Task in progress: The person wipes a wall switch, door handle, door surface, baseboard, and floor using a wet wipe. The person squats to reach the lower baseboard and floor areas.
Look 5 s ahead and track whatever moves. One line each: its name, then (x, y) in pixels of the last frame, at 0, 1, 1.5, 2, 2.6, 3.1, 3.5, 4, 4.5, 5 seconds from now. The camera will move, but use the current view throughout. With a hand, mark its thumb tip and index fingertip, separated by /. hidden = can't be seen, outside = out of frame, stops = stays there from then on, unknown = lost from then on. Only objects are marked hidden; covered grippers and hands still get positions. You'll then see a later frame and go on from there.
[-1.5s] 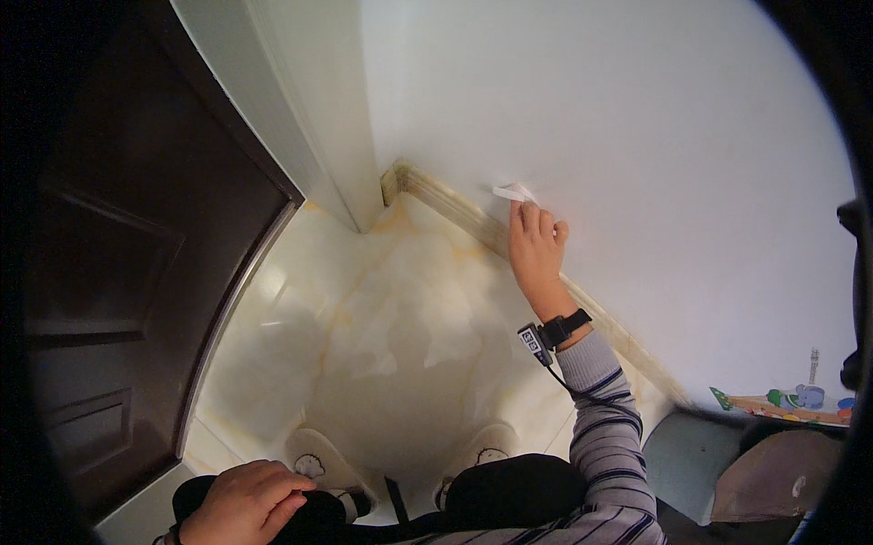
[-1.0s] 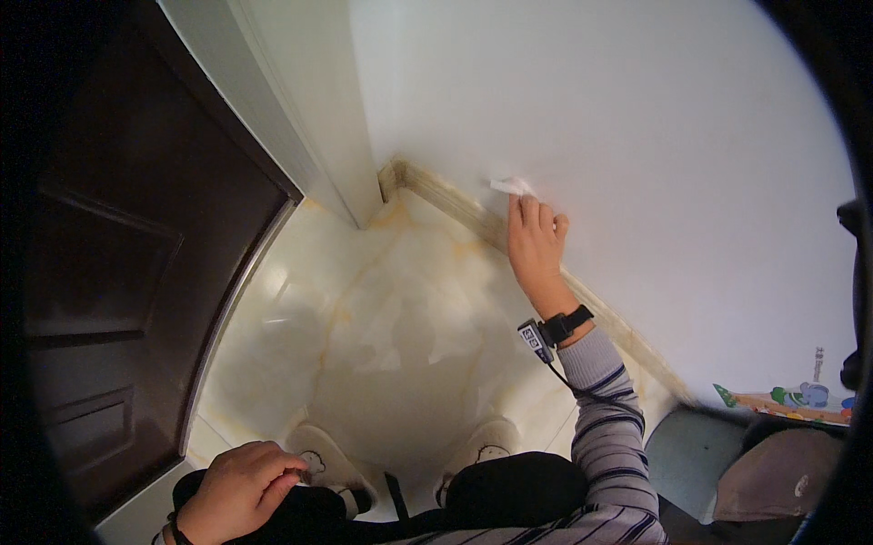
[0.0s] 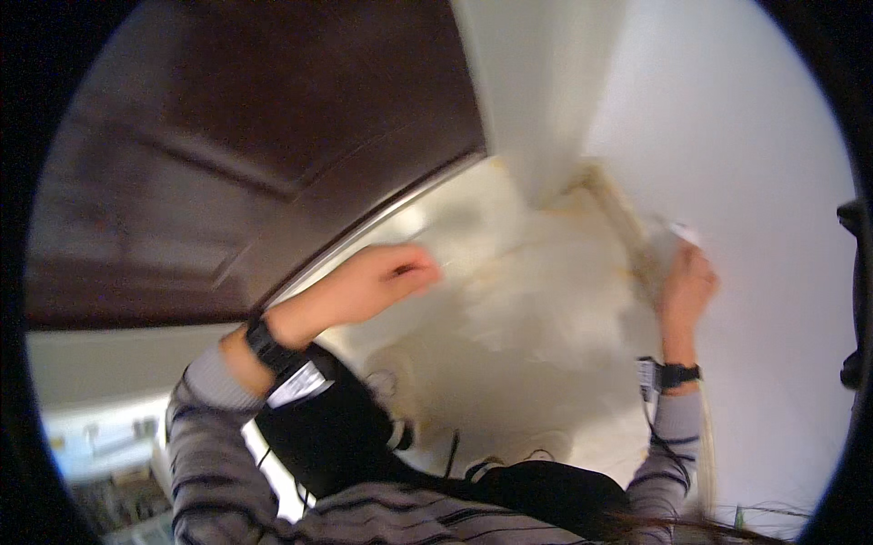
white wet wipe: (683, 234) (673, 223) (672, 223) (639, 247) hidden (831, 182) (729, 186) (748, 172) (755, 203) (764, 225)
left hand: (426, 281)/(431, 282) (422, 340)/(426, 332) (419, 339)/(424, 333) (424, 311)/(430, 305) (411, 305)/(420, 300) (409, 309)/(416, 306) (417, 313)/(425, 310) (424, 318)/(431, 313) (425, 319)/(433, 315) (422, 302)/(431, 303)
right hand: (677, 262)/(683, 242) (669, 255)/(676, 227) (668, 255)/(674, 227) (646, 268)/(647, 247) unknown

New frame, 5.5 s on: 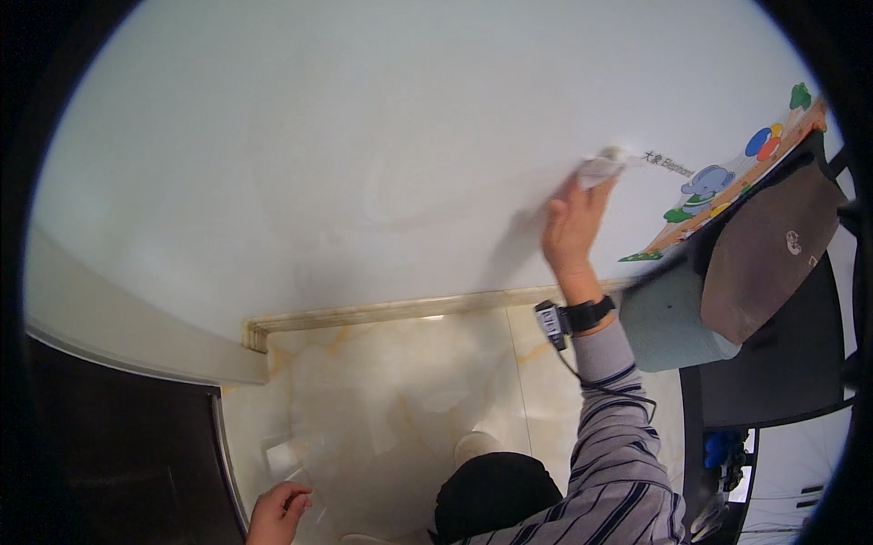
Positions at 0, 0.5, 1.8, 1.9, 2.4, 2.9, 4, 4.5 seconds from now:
white wet wipe: (600, 168) (452, 164) (494, 287) (482, 291) (410, 306) (273, 325) (284, 335) (274, 347)
left hand: (300, 498)/(304, 492) (311, 503)/(314, 496) (313, 523)/(312, 515) (310, 525)/(308, 517) outside/(307, 544) outside outside outside
right hand: (543, 201)/(568, 158) (409, 238)/(431, 190) (498, 299)/(499, 295) (488, 298)/(488, 293) (420, 317)/(410, 306) (301, 331)/(281, 322) (275, 362)/(272, 338) (269, 357)/(270, 342)

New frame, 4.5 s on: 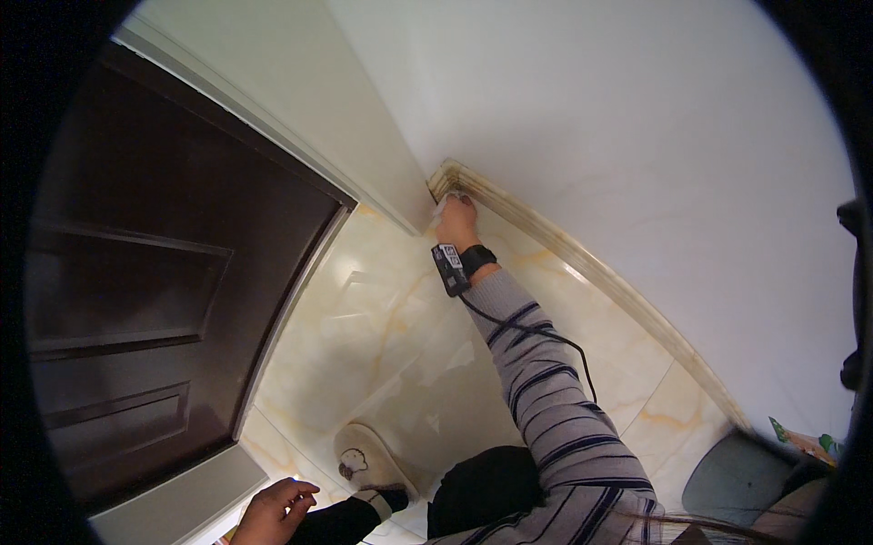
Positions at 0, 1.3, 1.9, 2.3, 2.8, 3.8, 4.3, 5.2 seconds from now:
white wet wipe: (445, 203) (440, 198) (449, 219) (471, 226) (468, 232) (466, 267) (470, 256) (499, 245)
right hand: (432, 209)/(443, 196) (438, 202)/(445, 194) (455, 222)/(452, 215) (450, 264)/(460, 235) (457, 283)/(464, 246) (452, 295)/(469, 260) (458, 281)/(474, 248) (483, 272)/(502, 241)

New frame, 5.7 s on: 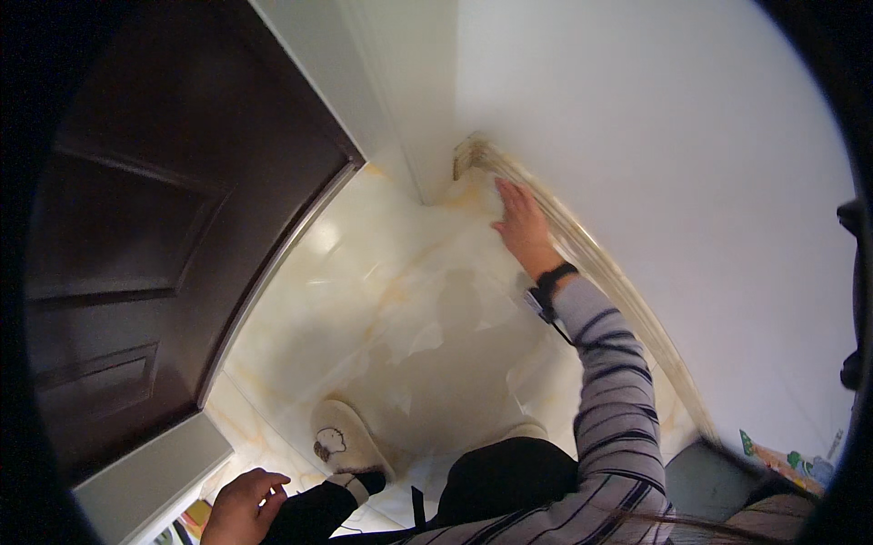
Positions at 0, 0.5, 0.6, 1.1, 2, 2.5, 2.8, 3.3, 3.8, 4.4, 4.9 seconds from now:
white wet wipe: (496, 183) (526, 209) (548, 230) (607, 300) (476, 168) (535, 222) (544, 228) (477, 171) (529, 215) (617, 314) (542, 229)
left hand: (284, 499)/(283, 486) (297, 493)/(300, 474) (300, 483)/(302, 464) (313, 461)/(319, 440) (301, 504)/(303, 484) (320, 485)/(320, 462) (318, 474)/(317, 452) (303, 488)/(306, 469) (320, 474)/(324, 452) (344, 441)/(350, 422) (320, 439)/(329, 422)
right hand: (492, 225)/(502, 185) (533, 251)/(535, 211) (555, 272)/(558, 233) (592, 333)/(605, 307) (464, 196)/(473, 173) (527, 251)/(533, 224) (529, 252)/(535, 226) (460, 197)/(469, 171) (516, 243)/(520, 217) (610, 337)/(613, 315) (527, 257)/(529, 234)

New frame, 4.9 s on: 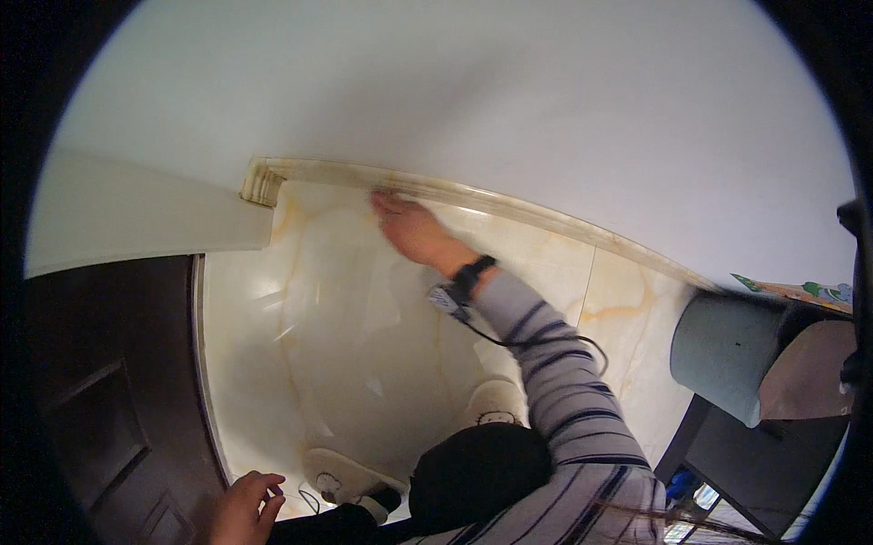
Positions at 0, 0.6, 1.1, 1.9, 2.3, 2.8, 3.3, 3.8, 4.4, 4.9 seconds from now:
white wet wipe: (386, 192) (383, 193) (560, 237) (580, 252) (504, 230) (511, 229) (566, 241) (636, 268) (658, 275) (557, 239)
left hand: (279, 502)/(279, 485) (285, 491)/(286, 473) (293, 454)/(297, 440) (304, 461)/(308, 443) (309, 462)/(310, 443) (295, 497)/(293, 484) (327, 481)/(323, 466) (298, 407)/(300, 399) (295, 390)/(295, 380) (308, 398)/(307, 388)
right hand: (387, 227)/(378, 205) (373, 222)/(367, 203) (562, 258)/(555, 240) (557, 251)/(564, 236) (484, 267)/(485, 241) (481, 267)/(497, 234) (554, 267)/(561, 247) (633, 280)/(635, 273) (648, 272)/(650, 271) (537, 248)/(549, 241)

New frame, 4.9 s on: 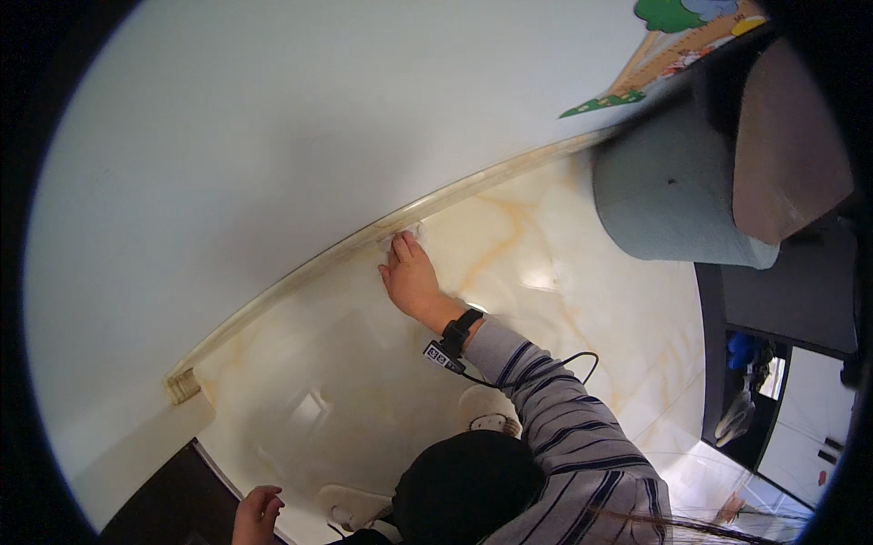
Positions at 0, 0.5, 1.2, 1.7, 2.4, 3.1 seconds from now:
white wet wipe: (397, 240) (346, 265) (506, 192) (283, 308) (232, 352) (448, 292)
left hand: (276, 501)/(277, 495) (279, 505)/(279, 496) (283, 520)/(281, 507) outside outside outside/(295, 538)
right hand: (383, 265)/(393, 247) (352, 296)/(339, 278) (487, 205)/(494, 196) (286, 336)/(273, 321) (243, 363)/(241, 358) (451, 290)/(445, 295)

